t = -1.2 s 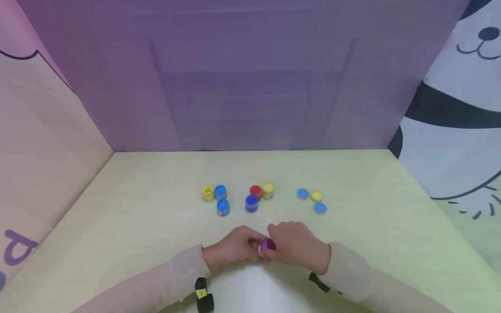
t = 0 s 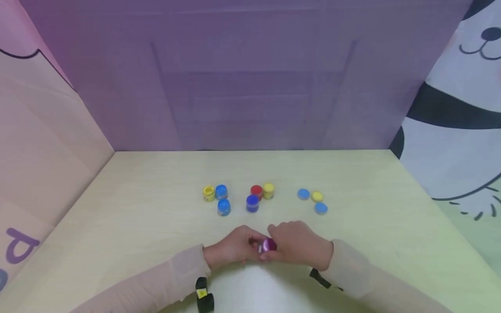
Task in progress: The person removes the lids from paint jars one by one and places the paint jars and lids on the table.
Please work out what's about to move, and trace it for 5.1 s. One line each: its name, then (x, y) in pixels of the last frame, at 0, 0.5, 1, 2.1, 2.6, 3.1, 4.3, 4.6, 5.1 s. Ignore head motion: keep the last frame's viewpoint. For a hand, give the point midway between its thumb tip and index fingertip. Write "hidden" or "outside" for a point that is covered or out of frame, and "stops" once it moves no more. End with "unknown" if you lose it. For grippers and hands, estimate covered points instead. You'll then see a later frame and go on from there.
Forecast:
purple jar lid: (268, 245) (269, 246) (269, 244) (269, 245) (268, 244) (269, 244) (269, 243) (274, 241) (283, 234)
right hand: (270, 252) (270, 251) (269, 251) (273, 249) (269, 252) (270, 248) (273, 249) (279, 245) (287, 240)

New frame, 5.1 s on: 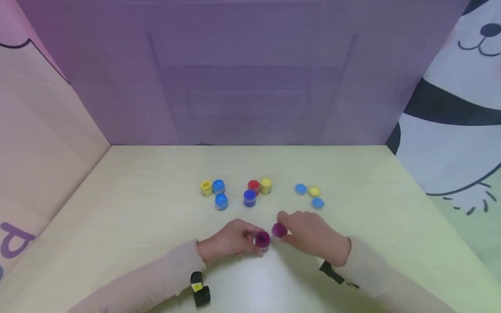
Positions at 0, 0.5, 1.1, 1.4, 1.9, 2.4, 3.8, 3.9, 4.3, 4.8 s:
purple paint jar: (262, 242) (247, 235) (221, 218) (211, 212) (205, 204) stops
purple jar lid: (279, 230) (284, 224) (292, 214) (294, 210) (298, 206) (299, 201) stops
left hand: (268, 244) (252, 238) (225, 220) (216, 214) (209, 205) stops
right hand: (283, 235) (286, 228) (294, 217) (295, 213) (299, 208) (301, 204) (302, 201) (302, 201) (302, 201) (290, 201)

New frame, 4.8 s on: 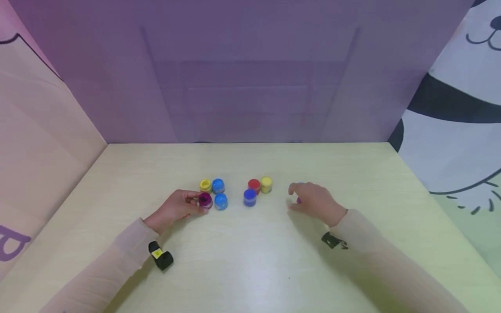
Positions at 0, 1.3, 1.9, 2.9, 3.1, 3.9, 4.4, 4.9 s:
dark blue paint jar: (250, 201) (250, 201) (251, 203) (265, 222) (267, 225) (266, 235) stops
dark blue jar lid: (250, 194) (250, 195) (252, 196) (266, 215) (268, 218) (266, 228) stops
left hand: (209, 202) (202, 198) (206, 197) (248, 217) (252, 220) (266, 233) (270, 236) (271, 239)
right hand: (291, 201) (250, 197) (252, 200) (265, 217) (267, 221) (267, 231) (269, 234) (269, 235)

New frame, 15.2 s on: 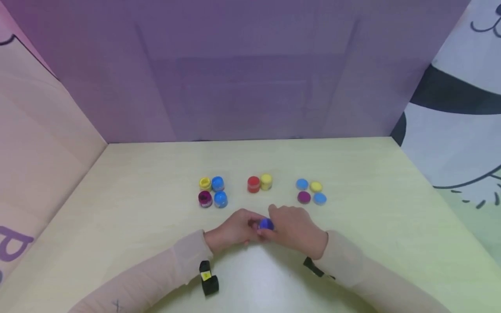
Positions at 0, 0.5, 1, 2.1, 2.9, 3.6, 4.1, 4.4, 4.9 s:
dark blue jar lid: (266, 223) (267, 225) (266, 224) (266, 224) (267, 225) (267, 225) (268, 225) (269, 223) (276, 221)
right hand: (268, 228) (268, 229) (264, 230) (267, 228) (266, 229) (268, 229) (270, 226) (272, 224) (278, 222)

